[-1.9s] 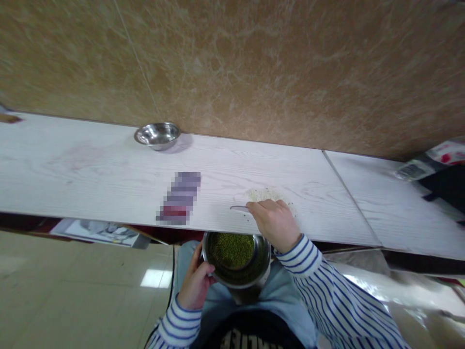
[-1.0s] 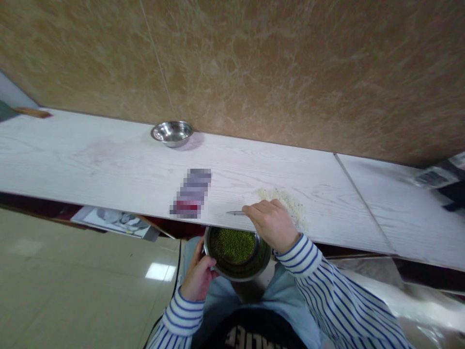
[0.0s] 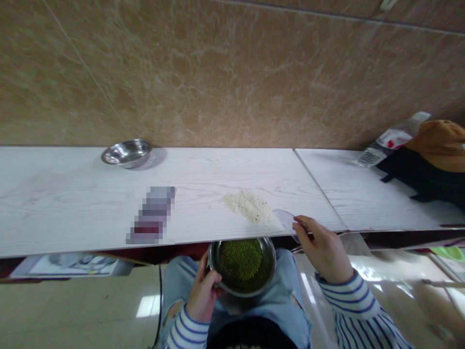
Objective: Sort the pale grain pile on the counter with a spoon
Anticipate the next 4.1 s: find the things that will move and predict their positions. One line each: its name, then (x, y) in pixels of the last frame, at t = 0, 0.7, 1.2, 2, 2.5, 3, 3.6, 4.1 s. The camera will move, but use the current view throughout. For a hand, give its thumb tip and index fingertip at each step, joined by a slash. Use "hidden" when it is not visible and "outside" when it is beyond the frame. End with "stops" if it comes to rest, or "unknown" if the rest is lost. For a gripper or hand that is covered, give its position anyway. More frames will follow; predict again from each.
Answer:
steel bowl of green mung beans: (242, 266) (254, 264) (243, 264) (247, 265) (249, 265) (249, 267) stops
clear plastic spoon-like scraper: (286, 219) (278, 197) (250, 180) (243, 191) (240, 197) (239, 205) (254, 204) (253, 201)
left hand: (220, 274)/(212, 249) (231, 269)/(222, 245) (218, 269)/(212, 246) (221, 269)/(216, 247) (225, 271)/(218, 247) (224, 274)/(218, 249) (223, 276)/(216, 251) (222, 276)/(213, 251)
right hand: (296, 225)/(294, 219) (287, 201)/(283, 196) (257, 177)/(255, 177) (251, 186)/(249, 188) (248, 195)/(245, 194) (248, 203)/(245, 202) (263, 205)/(261, 204) (262, 202)/(260, 200)

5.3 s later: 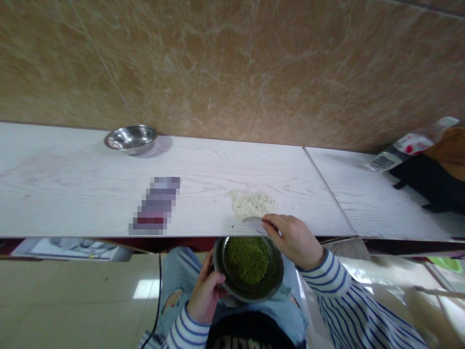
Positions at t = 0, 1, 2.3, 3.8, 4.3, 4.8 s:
clear plastic spoon-like scraper: (254, 223) (254, 217) (254, 225) (258, 210) (247, 205) (245, 203)
pile of pale rice grains: (254, 205) (252, 203) (251, 205) (249, 202) (245, 202) (244, 201)
right hand: (266, 224)/(263, 222) (266, 219)/(262, 216) (266, 227)/(262, 224) (268, 212)/(264, 210) (257, 206)/(254, 205) (254, 204)/(252, 204)

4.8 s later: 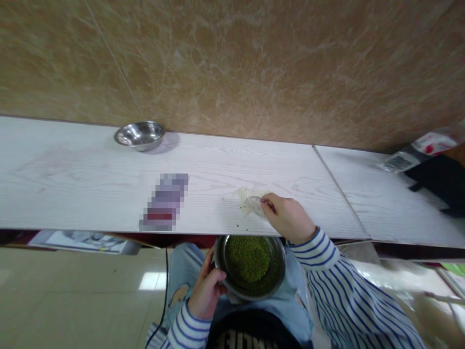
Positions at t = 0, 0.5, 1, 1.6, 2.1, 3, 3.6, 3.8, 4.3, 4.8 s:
steel bowl of green mung beans: (250, 265) (249, 265) (249, 265) (248, 265) (248, 265) (245, 264) (246, 264) (245, 264) (244, 264) (232, 261)
clear plastic spoon-like scraper: (254, 203) (250, 206) (261, 208) (250, 214) (261, 207) (250, 209) (251, 206) (246, 207) (246, 201) (227, 221)
left hand: (225, 273)/(218, 246) (223, 272)/(217, 245) (223, 273)/(218, 246) (223, 271)/(216, 246) (223, 271)/(217, 246) (220, 272)/(214, 245) (220, 272)/(215, 246) (220, 272)/(214, 246) (218, 272)/(210, 245) (208, 270)/(201, 244)
right hand: (264, 203)/(261, 203) (261, 207)/(257, 207) (270, 210)/(267, 209) (262, 215)/(257, 213) (271, 210)/(268, 208) (262, 211)/(258, 209) (261, 208)/(258, 206) (258, 208)/(254, 206) (257, 202)/(253, 201) (240, 224)/(235, 221)

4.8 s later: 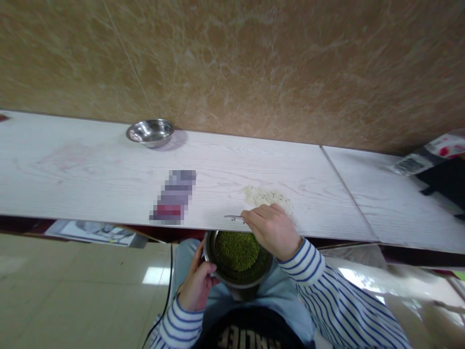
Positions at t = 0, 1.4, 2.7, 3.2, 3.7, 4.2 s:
steel bowl of green mung beans: (238, 257) (270, 261) (273, 260) (273, 262) stops
clear plastic spoon-like scraper: (235, 217) (288, 213) (294, 204) (297, 210) (290, 210) (290, 209)
left hand: (216, 264)/(208, 239) (248, 261)/(237, 237) (252, 259)/(242, 237) (252, 261)/(240, 239) (249, 263)/(238, 239) (249, 263)/(236, 239)
right hand: (247, 220)/(243, 217) (301, 211)/(293, 209) (310, 205)/(302, 204) (313, 213)/(305, 212) (306, 213)/(301, 212) (304, 212)/(298, 210)

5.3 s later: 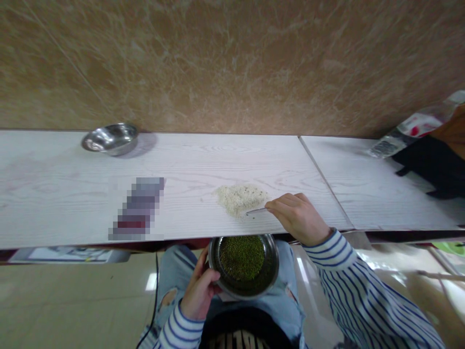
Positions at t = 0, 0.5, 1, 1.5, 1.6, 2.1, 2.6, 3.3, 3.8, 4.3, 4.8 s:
clear plastic spoon-like scraper: (256, 210) (256, 220) (252, 236) (276, 188) (277, 187) (267, 189) (253, 191) (244, 204) (243, 211) (240, 212) (256, 212)
right hand: (272, 210)/(267, 209) (272, 220)/(266, 218) (266, 238)/(259, 235) (287, 192)/(285, 189) (287, 189)/(285, 187) (275, 192)/(272, 191) (261, 195)/(258, 193) (255, 207)/(253, 204) (255, 213)/(251, 210) (256, 213)/(250, 212) (269, 215)/(265, 213)

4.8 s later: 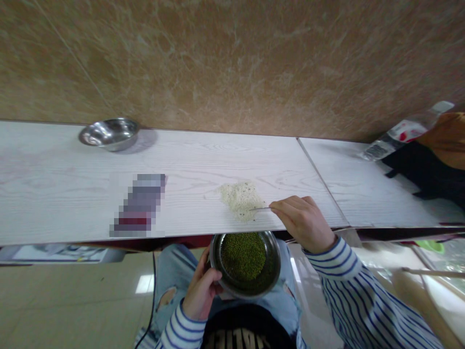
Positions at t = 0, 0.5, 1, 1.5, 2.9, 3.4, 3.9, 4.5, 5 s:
clear plastic spoon-like scraper: (261, 208) (261, 210) (261, 215) (270, 218) (266, 217) (268, 220) (272, 211) (271, 220) (267, 219)
right hand: (274, 211)/(269, 209) (275, 212)/(270, 211) (275, 219)/(269, 217) (285, 222)/(280, 220) (281, 220)/(274, 217) (284, 223)/(278, 221) (286, 215)/(281, 212) (286, 223)/(281, 221) (280, 221)/(275, 219)

